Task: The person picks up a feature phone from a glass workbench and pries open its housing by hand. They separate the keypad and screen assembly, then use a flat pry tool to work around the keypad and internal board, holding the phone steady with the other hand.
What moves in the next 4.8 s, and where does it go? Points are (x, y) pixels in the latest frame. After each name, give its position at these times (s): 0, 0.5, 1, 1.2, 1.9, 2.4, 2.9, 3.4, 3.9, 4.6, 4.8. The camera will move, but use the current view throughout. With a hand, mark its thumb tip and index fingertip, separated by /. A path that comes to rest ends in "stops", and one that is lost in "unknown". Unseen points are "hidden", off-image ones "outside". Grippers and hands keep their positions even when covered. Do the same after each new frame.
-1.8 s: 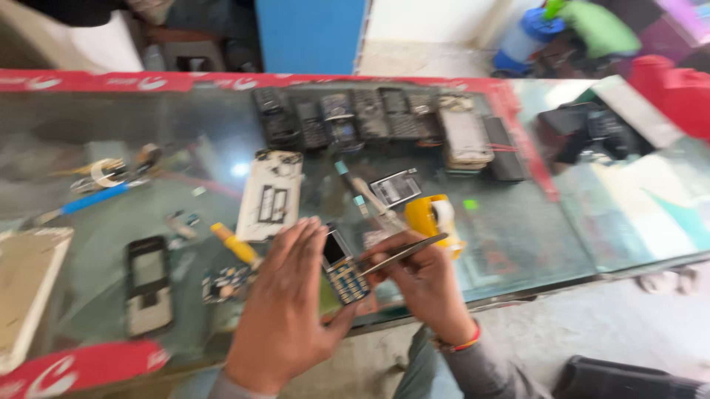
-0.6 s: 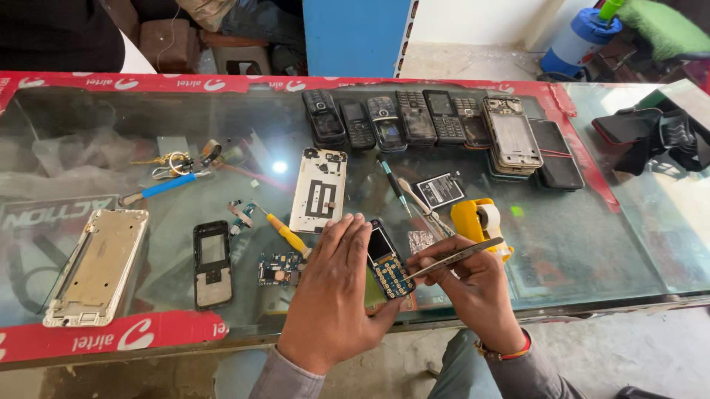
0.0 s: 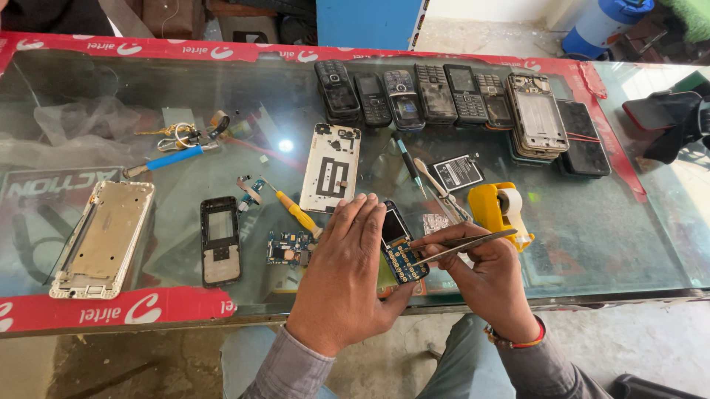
metal tweezers-like pry tool: (466, 246) (467, 247) (455, 252) (451, 252) (451, 249) (451, 248) (450, 248) (452, 250) (450, 252) (452, 253) (456, 254)
left hand: (413, 284)/(377, 204) (414, 284)/(379, 205) (410, 291)/(377, 210) stops
right hand: (432, 250)/(423, 243) (434, 249)/(426, 242) (424, 257)/(415, 251) (420, 254)/(411, 249) (419, 255)/(411, 246) (419, 254)/(412, 248) (418, 254)/(410, 247) (418, 256)/(412, 250) (417, 259)/(410, 250) (419, 260)/(412, 253) (420, 260)/(415, 253)

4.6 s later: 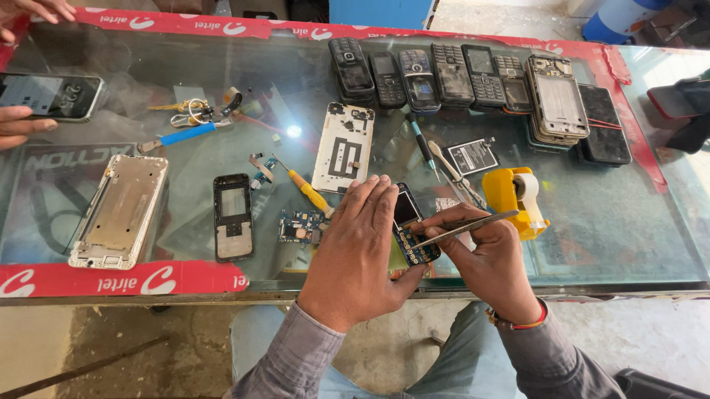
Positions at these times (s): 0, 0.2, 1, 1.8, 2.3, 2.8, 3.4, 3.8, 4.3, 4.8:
metal tweezers-like pry tool: (466, 228) (469, 229) (465, 229) (470, 231) (472, 236) (475, 239) stops
right hand: (432, 234)/(425, 227) (433, 235)/(428, 228) (431, 235)/(426, 228) (436, 236)/(431, 228) (438, 241)/(434, 233) (438, 243)/(435, 236) (444, 247)/(441, 240) stops

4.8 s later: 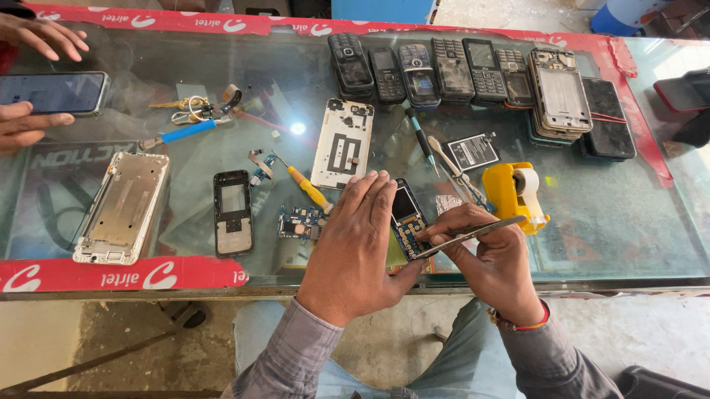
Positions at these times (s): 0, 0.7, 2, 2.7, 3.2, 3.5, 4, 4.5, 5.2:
right hand: (437, 241)/(432, 233) (440, 243)/(435, 234) (439, 245)/(432, 237) (440, 249)/(436, 240) (438, 252)/(433, 245) stops

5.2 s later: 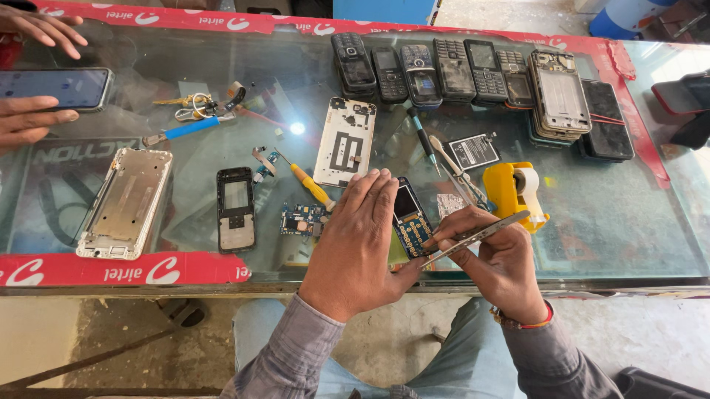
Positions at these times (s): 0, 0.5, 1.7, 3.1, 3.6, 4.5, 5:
metal tweezers-like pry tool: (476, 236) (490, 238) stops
right hand: (444, 249)/(440, 240) (458, 239)/(454, 232) (456, 239)/(450, 230) (459, 244)/(455, 236) (453, 240)/(449, 231) stops

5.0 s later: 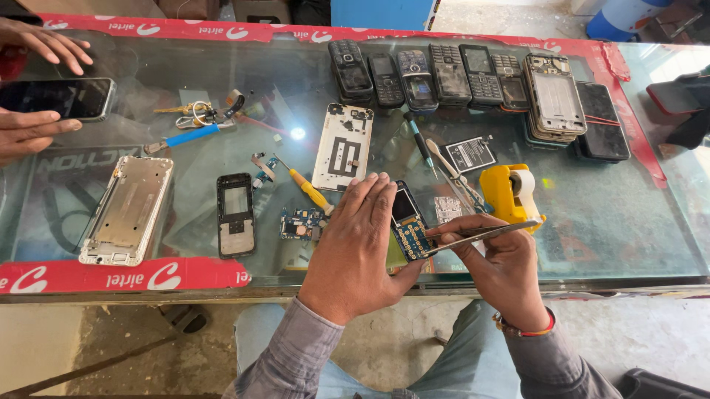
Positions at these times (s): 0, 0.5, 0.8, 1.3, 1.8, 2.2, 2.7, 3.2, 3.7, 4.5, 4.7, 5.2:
metal tweezers-like pry tool: (480, 237) (478, 235) (478, 236) (477, 235) (473, 233) (468, 228) (479, 226) (479, 227) stops
right hand: (447, 238)/(442, 229) (442, 233)/(438, 227) (445, 235)/(439, 228) (440, 233)/(434, 227) (438, 232)/(431, 226) (433, 226)/(426, 219) (445, 223)/(438, 216) (447, 226)/(441, 219) stops

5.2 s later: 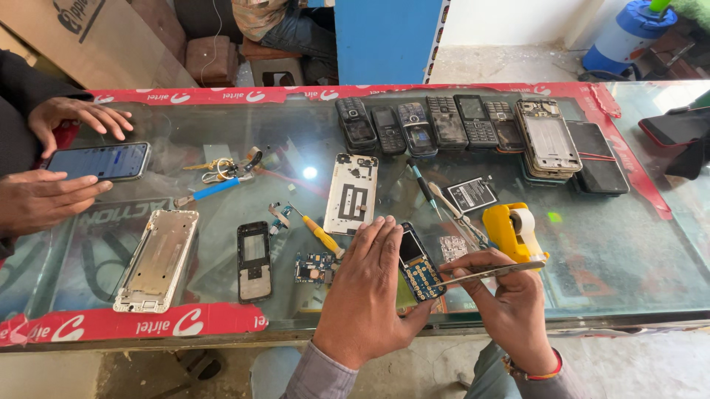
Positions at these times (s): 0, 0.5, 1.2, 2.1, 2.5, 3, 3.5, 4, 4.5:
metal tweezers-like pry tool: (489, 274) (497, 273) (490, 273) (492, 276) (493, 275) (494, 277) (509, 274) (495, 280) (494, 276)
left hand: (428, 301)/(394, 225) (429, 301)/(394, 227) (426, 301)/(391, 226) (423, 300)/(389, 222) (422, 300)/(387, 226) (425, 302)/(390, 227) (443, 302)/(389, 218) (434, 293)/(390, 217) (432, 294)/(391, 217)
right hand: (457, 272)/(451, 266) (465, 273)/(462, 264) (459, 270)/(453, 263) (464, 278)/(458, 271) (463, 279)/(459, 272) (466, 280)/(460, 273) (476, 273)/(473, 260) (464, 278)/(459, 271) (461, 275)/(457, 270)

